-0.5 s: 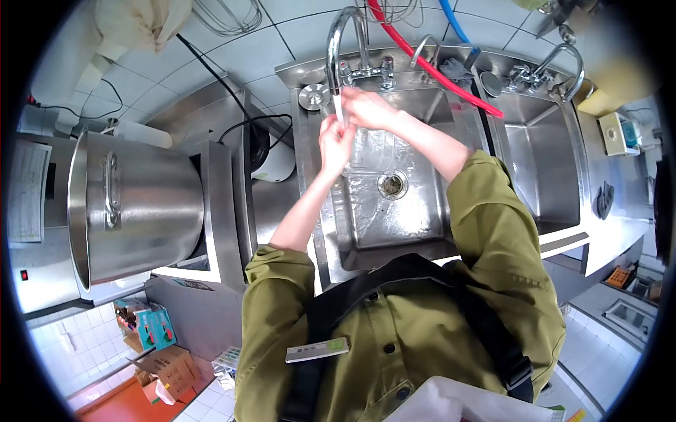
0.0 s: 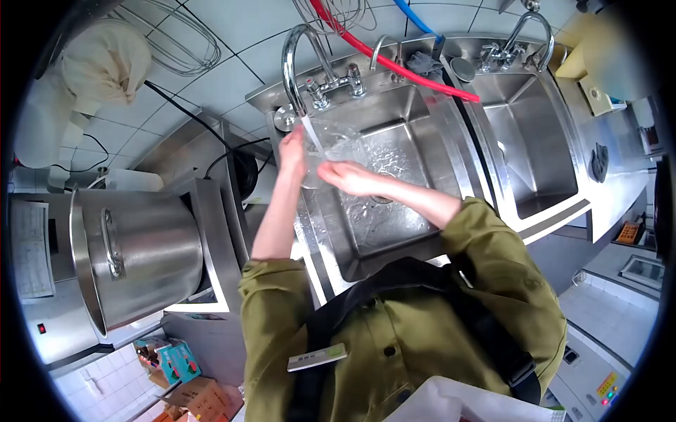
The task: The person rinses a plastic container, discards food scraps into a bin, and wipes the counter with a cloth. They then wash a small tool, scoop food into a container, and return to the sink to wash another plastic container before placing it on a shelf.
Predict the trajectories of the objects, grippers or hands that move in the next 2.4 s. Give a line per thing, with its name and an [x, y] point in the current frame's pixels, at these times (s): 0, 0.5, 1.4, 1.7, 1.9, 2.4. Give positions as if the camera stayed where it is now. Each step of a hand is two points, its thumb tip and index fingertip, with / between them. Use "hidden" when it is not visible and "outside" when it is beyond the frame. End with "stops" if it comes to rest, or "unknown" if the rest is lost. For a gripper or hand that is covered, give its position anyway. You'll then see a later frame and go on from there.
clear plastic container: [332, 153] [344, 161] [371, 200] [410, 218] [541, 207] hidden
chrome faucet knob: [354, 76] [354, 73] [357, 90] stops
left hand: [302, 127]/[307, 129] [322, 129]/[320, 131] [391, 221]/[406, 205] [424, 240]/[426, 223] [345, 202]/[324, 168] [400, 194]/[381, 174]
right hand: [321, 169]/[321, 177] [353, 86]/[365, 80] [402, 201]/[403, 188] [437, 207]/[439, 197] [575, 219]/[575, 195] unknown

